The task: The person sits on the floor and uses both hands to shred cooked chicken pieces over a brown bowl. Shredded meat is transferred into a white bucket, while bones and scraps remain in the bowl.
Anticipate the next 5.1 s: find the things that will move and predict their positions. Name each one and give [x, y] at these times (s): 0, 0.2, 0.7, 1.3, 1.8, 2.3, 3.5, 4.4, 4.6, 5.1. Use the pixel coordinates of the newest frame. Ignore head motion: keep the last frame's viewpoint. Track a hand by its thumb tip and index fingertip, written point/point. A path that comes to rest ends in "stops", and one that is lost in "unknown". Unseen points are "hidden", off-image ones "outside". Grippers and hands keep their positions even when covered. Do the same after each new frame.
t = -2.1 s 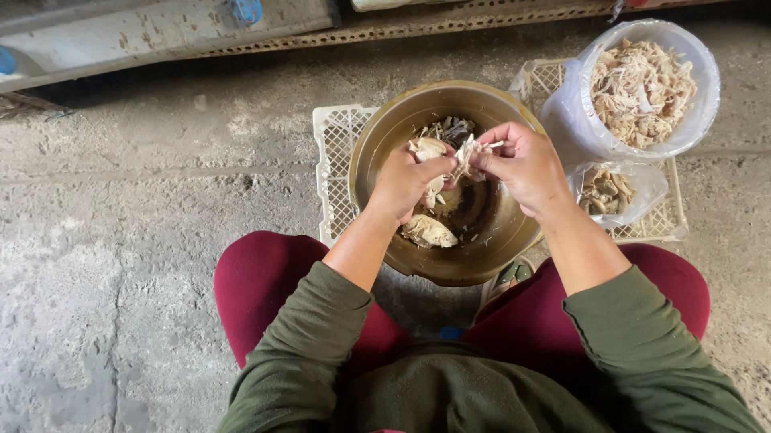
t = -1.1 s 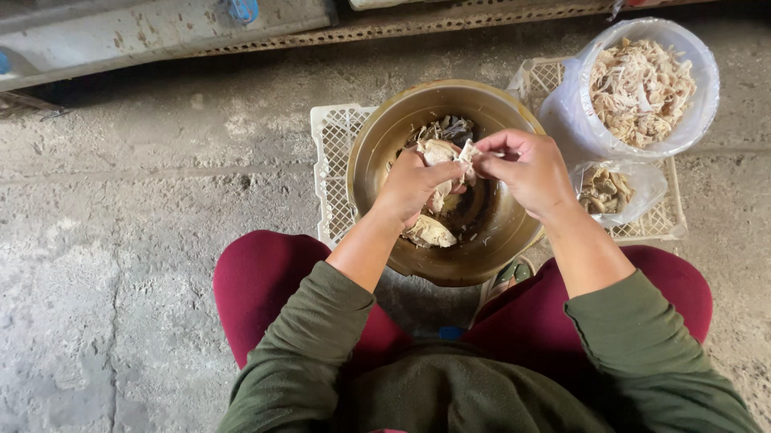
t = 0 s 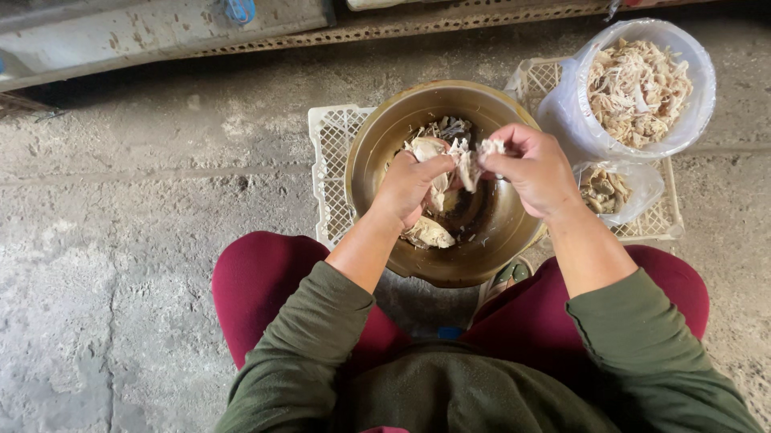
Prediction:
large cooked chicken piece: [436, 160] [433, 157] [434, 157] [440, 166] [445, 173] [420, 165] [389, 166] [396, 173] [419, 173] [433, 166]
handful of shredded chicken: [490, 152] [485, 153] [483, 156] [492, 154] [499, 152] [743, 56] hidden hidden hidden hidden
small chicken strip: hidden hidden hidden hidden hidden hidden [436, 159] [448, 153] [450, 147] [463, 159]
left hand: [450, 161]/[452, 152] [452, 161]/[450, 148] [457, 169]/[456, 166] [466, 179]/[464, 171] [455, 176]/[471, 157] [436, 155]/[444, 142] [402, 154]/[405, 142] [411, 162]/[410, 150] [438, 172]/[435, 156] [457, 171]/[455, 163]
right hand: [483, 155]/[484, 145] [475, 175]/[469, 150] [477, 169]/[475, 156] [487, 154]/[482, 147] [484, 157]/[481, 147] [711, 45]/[736, 41] [453, 178]/[451, 154] [455, 157]/[453, 152] [461, 154]/[457, 151] [472, 175]/[471, 168]

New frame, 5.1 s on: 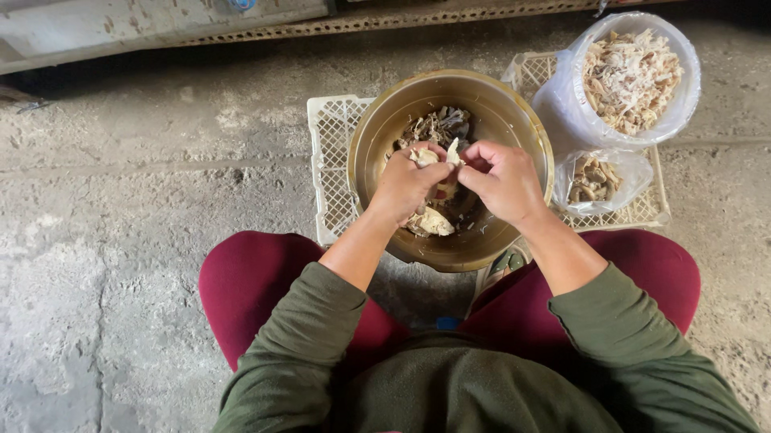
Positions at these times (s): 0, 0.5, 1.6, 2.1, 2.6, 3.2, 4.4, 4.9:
large cooked chicken piece: [424, 161] [426, 164] [417, 157] [380, 158] [389, 156] [456, 151] [460, 171] [459, 165]
left hand: [448, 166]/[447, 158] [446, 172]/[449, 166] [436, 170]/[431, 163] [395, 154]/[388, 139] [388, 160]/[394, 137] [448, 155]/[460, 135] [458, 168]/[459, 150] [468, 166]/[462, 151]
right hand: [463, 170]/[462, 163] [465, 167]/[464, 157] [461, 154]/[448, 146] [420, 186]/[417, 175] [427, 179]/[429, 181] [679, 74]/[702, 40] [505, 161]/[502, 139] [476, 178]/[473, 160]

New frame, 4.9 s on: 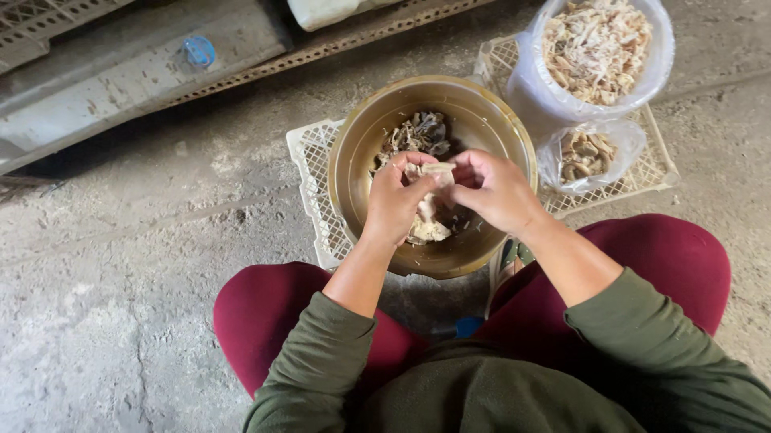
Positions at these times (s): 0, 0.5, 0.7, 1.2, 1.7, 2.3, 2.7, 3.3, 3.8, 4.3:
handful of shredded chicken: hidden hidden hidden hidden [469, 149] [468, 148] [468, 147] [461, 161] [456, 172] [459, 177]
left hand: [439, 180]/[432, 166] [430, 179]/[422, 166] [432, 179]/[423, 169] [438, 180]/[435, 166] [429, 176]/[428, 171] [438, 183]/[438, 173] [435, 181]/[430, 165] [444, 188]/[442, 173] stops
right hand: [450, 191]/[445, 172] [453, 186]/[448, 182] [457, 175]/[451, 168] [455, 180]/[451, 173] [469, 154]/[470, 148] [455, 182]/[453, 179] [472, 157]/[473, 160] [454, 191]/[455, 190] [456, 173]/[452, 166] [456, 187]/[453, 189]

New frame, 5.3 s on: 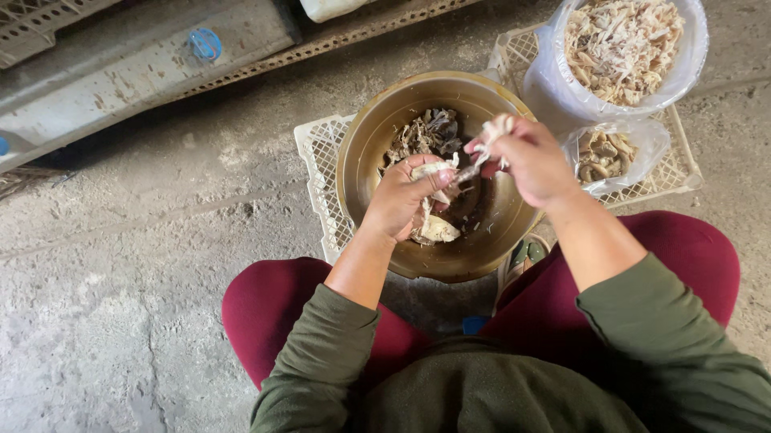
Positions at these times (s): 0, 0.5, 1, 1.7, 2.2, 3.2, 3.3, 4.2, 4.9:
handful of shredded chicken: [493, 136] [474, 165] [477, 153] [475, 156] [478, 159] [469, 166] [465, 171] [491, 151] [480, 153]
right hand: [483, 149]/[478, 147] [454, 176]/[454, 173] [457, 164]/[457, 158] [462, 168]/[462, 160] [465, 176]/[458, 164] [457, 182]/[455, 159] [453, 183]/[452, 158] [483, 151]/[478, 141] [464, 168]/[461, 159]

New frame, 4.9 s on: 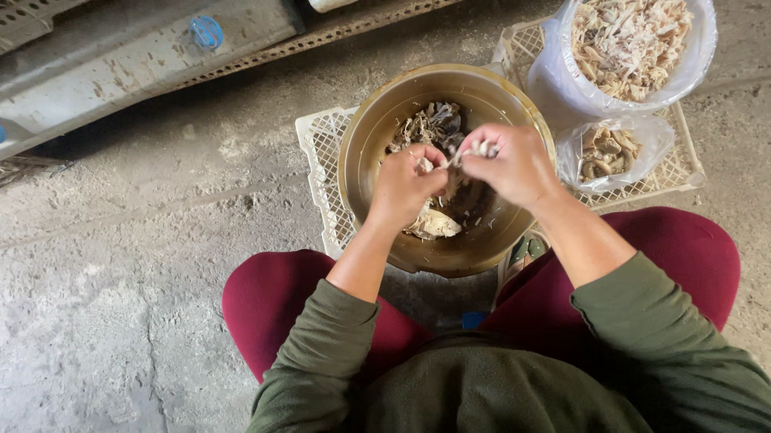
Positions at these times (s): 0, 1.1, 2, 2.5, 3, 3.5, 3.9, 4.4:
large cooked chicken piece: [429, 167] [408, 180] [398, 174] [390, 148] [378, 150] [378, 152] [380, 152] [386, 150]
handful of shredded chicken: [482, 149] [513, 125] hidden hidden hidden hidden hidden hidden
left hand: [444, 175]/[446, 169] [421, 151]/[426, 148] [398, 173]/[388, 139] [386, 144]/[377, 125] [373, 145]/[366, 124] [373, 147]/[365, 124] [376, 148]/[369, 126] [384, 151]/[374, 119]
right hand: [466, 164]/[463, 155] [510, 116]/[500, 106] [642, 57]/[643, 36] [495, 113]/[491, 107] [401, 201]/[399, 195] [474, 186]/[472, 185] [466, 221]/[471, 211] [480, 216]/[482, 213]

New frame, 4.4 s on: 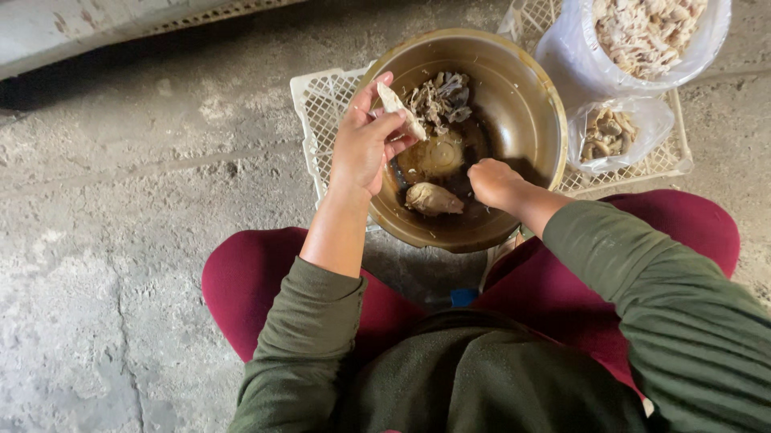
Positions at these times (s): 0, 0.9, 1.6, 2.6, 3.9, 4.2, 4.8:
large cooked chicken piece: [401, 112] [442, 127] [464, 125] [454, 133] stops
left hand: [400, 112]/[389, 76] [438, 131]/[433, 117] [457, 139]/[454, 130] [459, 142]/[458, 127] [448, 136]/[447, 122] [455, 149]/[454, 137] [452, 131]/[444, 116]
right hand: [481, 193]/[483, 190] [538, 84]/[530, 74] [479, 139]/[477, 131] [474, 147]/[474, 137] [489, 114]/[487, 106] [469, 140]/[466, 125] [489, 108]/[488, 99]

